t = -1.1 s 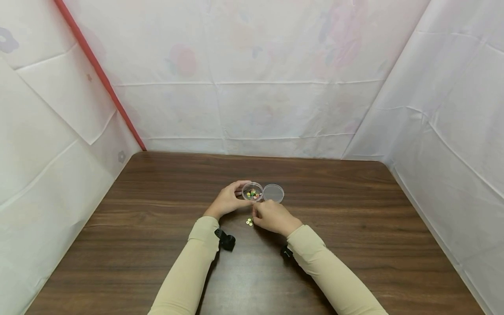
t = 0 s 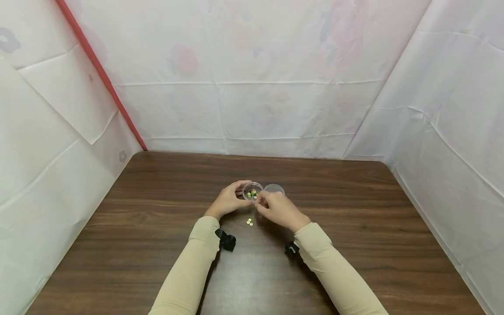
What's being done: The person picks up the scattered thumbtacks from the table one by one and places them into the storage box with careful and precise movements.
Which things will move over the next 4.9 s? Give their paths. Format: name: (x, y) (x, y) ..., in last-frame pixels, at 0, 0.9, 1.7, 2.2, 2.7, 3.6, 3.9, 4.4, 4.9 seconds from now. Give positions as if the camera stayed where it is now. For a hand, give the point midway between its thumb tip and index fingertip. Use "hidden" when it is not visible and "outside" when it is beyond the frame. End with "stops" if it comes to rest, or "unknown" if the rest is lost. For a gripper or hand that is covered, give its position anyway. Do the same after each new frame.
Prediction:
gold thumbtack: (255, 204) (256, 193) (254, 192) hidden hidden hidden hidden hidden hidden
right hand: (249, 205) (250, 193) (248, 192) unknown

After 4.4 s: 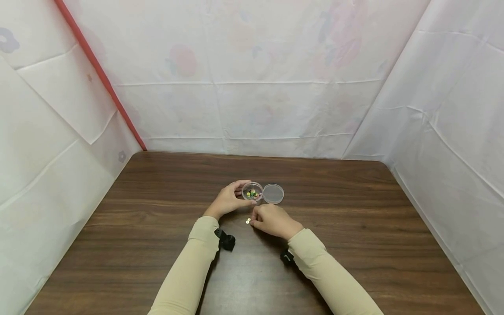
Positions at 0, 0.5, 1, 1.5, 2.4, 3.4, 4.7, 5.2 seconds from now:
gold thumbtack: (251, 223) (252, 222) (253, 220) (254, 197) (252, 193) hidden hidden hidden
right hand: (245, 224) (246, 222) (246, 219) (247, 199) (245, 193) (245, 210) (242, 224) (244, 224)

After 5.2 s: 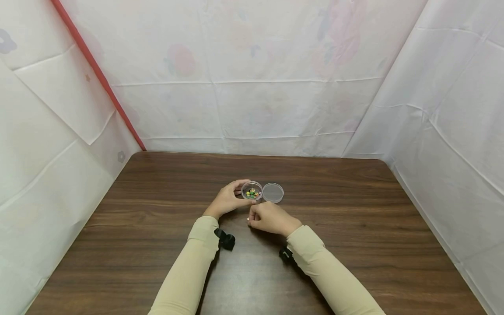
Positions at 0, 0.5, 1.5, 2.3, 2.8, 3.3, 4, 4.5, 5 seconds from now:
gold thumbtack: (249, 222) (252, 216) (252, 191) hidden hidden hidden hidden hidden hidden
right hand: (244, 224) (244, 216) (246, 191) (248, 195) (246, 208) (241, 218) stops

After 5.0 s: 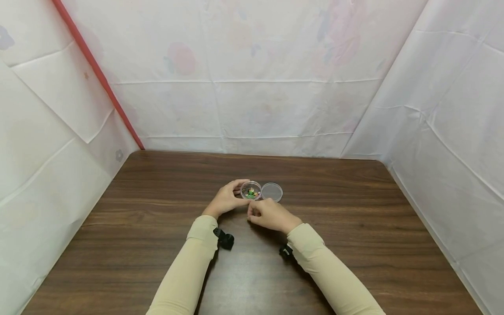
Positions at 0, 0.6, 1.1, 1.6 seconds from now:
gold thumbtack: (249, 218) (252, 199) (253, 190) hidden
right hand: (242, 218) (245, 202) (247, 193) unknown

